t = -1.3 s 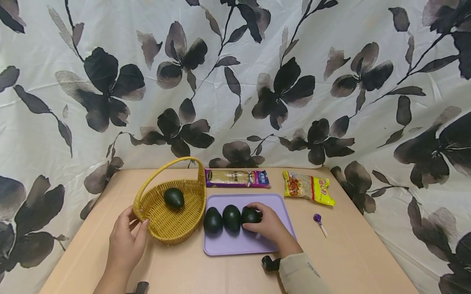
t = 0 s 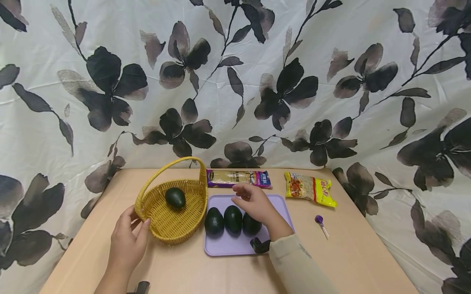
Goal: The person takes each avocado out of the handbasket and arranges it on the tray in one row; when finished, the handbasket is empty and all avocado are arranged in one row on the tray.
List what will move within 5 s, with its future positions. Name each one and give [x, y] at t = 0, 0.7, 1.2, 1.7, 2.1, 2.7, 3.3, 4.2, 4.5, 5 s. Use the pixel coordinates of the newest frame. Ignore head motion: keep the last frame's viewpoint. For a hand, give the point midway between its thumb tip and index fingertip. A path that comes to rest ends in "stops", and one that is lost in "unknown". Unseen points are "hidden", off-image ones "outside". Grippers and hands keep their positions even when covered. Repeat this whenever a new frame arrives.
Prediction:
right hand: [230, 195] [210, 189] [195, 193] [182, 194] [174, 195] [168, 201] [164, 207] [172, 202] [170, 201] [173, 193]

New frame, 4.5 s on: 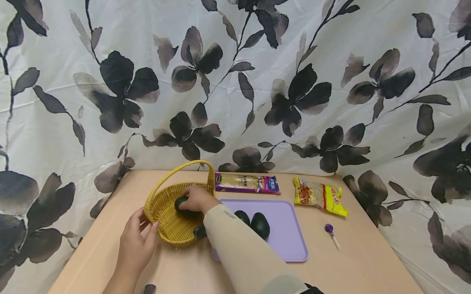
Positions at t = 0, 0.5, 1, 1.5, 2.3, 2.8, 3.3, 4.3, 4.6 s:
dark green avocado: [185, 207] [190, 200] [193, 197] [201, 198] [231, 203] [244, 206] [257, 208] [280, 219] [281, 222]
right hand: [178, 203] [181, 195] [185, 191] [193, 189] [221, 196] [236, 199] [250, 203] [275, 212] [276, 215]

